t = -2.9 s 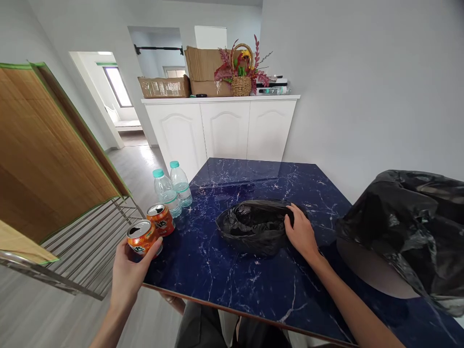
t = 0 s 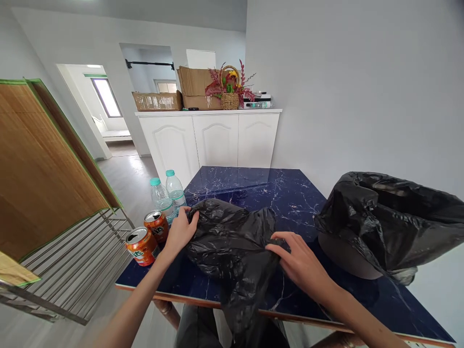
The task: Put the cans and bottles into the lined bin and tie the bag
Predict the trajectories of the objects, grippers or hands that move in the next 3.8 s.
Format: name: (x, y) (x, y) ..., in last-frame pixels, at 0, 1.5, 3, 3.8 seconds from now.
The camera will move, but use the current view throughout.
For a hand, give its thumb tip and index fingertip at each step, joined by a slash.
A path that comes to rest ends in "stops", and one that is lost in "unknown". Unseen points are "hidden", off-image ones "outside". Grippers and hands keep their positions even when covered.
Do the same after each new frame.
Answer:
black plastic trash bag: (232, 253) (239, 270) (248, 257) (248, 253)
left hand: (198, 212)/(192, 211) (224, 251)/(222, 230) (202, 277)/(211, 272) (216, 265)/(226, 245)
right hand: (283, 253)/(266, 250) (243, 289)/(232, 260) (293, 248)/(286, 240) (245, 237)/(245, 223)

